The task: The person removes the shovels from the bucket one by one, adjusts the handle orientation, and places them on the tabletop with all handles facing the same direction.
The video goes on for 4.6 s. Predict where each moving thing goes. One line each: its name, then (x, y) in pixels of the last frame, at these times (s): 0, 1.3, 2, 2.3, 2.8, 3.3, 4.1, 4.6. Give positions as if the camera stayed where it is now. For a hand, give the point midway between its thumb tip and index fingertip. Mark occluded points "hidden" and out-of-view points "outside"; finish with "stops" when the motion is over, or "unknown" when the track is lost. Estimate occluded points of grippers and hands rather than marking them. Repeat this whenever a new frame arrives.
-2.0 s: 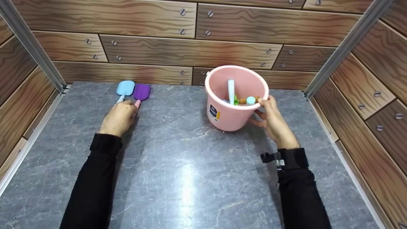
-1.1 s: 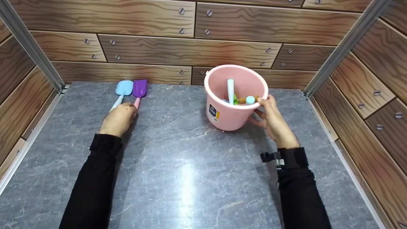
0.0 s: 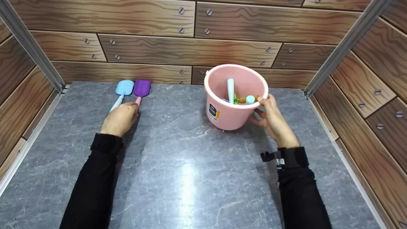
left hand: (145, 117) (168, 104) (185, 105) (194, 103) (212, 101) (230, 103) (246, 106) (256, 106)

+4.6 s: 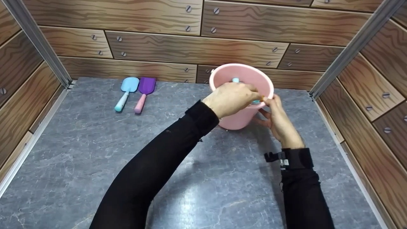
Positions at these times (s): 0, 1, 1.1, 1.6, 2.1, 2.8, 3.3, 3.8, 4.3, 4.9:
light blue pointed trowel: (256, 102) (247, 100) (246, 100) (245, 98) (248, 96) (246, 88) (245, 84) (239, 76) (232, 68) (222, 64)
left hand: (261, 106) (252, 105) (251, 105) (249, 100) (254, 99) (253, 89) (248, 82) (244, 76) (235, 70) (225, 67)

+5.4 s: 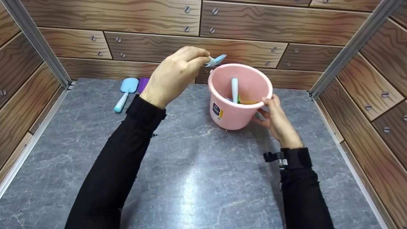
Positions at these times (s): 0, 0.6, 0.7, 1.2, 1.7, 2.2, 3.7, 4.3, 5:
light blue pointed trowel: (211, 62) (197, 64) (195, 65) (187, 71) (181, 77) (174, 84) (161, 98) stops
left hand: (211, 65) (199, 73) (196, 74) (189, 81) (183, 88) (176, 95) (165, 111) (165, 115) (162, 119)

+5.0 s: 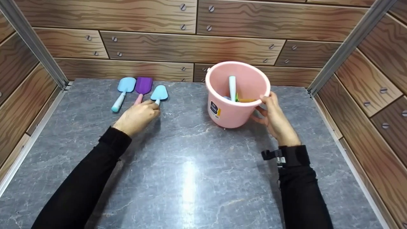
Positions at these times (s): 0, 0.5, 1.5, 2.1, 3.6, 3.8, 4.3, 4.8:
light blue pointed trowel: (158, 100) (159, 99) (159, 96) (159, 94) stops
pink plastic bucket: (235, 97) (235, 97) (235, 97) (236, 96) (226, 105) stops
left hand: (160, 118) (162, 120) (163, 119) (165, 118) (172, 105) (179, 99) (197, 92) (213, 95)
right hand: (266, 98) (265, 98) (265, 98) (266, 98) (258, 104) stops

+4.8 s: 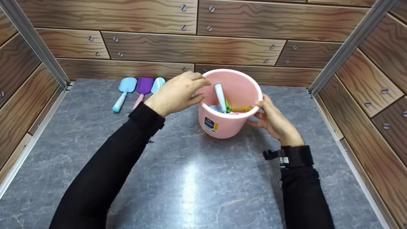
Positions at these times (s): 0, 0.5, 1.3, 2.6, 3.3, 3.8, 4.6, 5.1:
green shovel with wooden handle: (235, 109) (235, 109) (235, 109) hidden (225, 105) (225, 102) (222, 96) (229, 85)
pink plastic bucket: (227, 105) (225, 105) (224, 104) (222, 105) (222, 105) (222, 105) (225, 104) (244, 95)
left hand: (214, 95) (228, 104) (247, 109) (237, 112) (227, 100) (226, 101) (226, 93) (233, 87)
right hand: (259, 103) (256, 103) (254, 102) (255, 105) (256, 105) (255, 104) (256, 100) (274, 96)

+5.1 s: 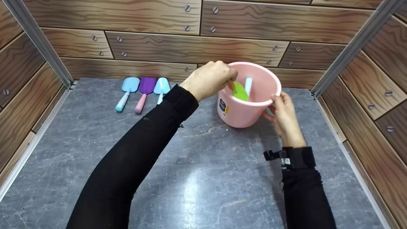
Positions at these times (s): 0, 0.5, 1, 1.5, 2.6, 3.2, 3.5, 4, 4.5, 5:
green shovel with wooden handle: (233, 86) (232, 79) (227, 71) (212, 63) (191, 68) (186, 74) (183, 77) (180, 82) (178, 88) (178, 92)
left hand: (236, 88) (234, 80) (228, 74) (212, 67) (191, 74) (191, 81) (187, 84) (185, 89) (185, 95) (185, 99)

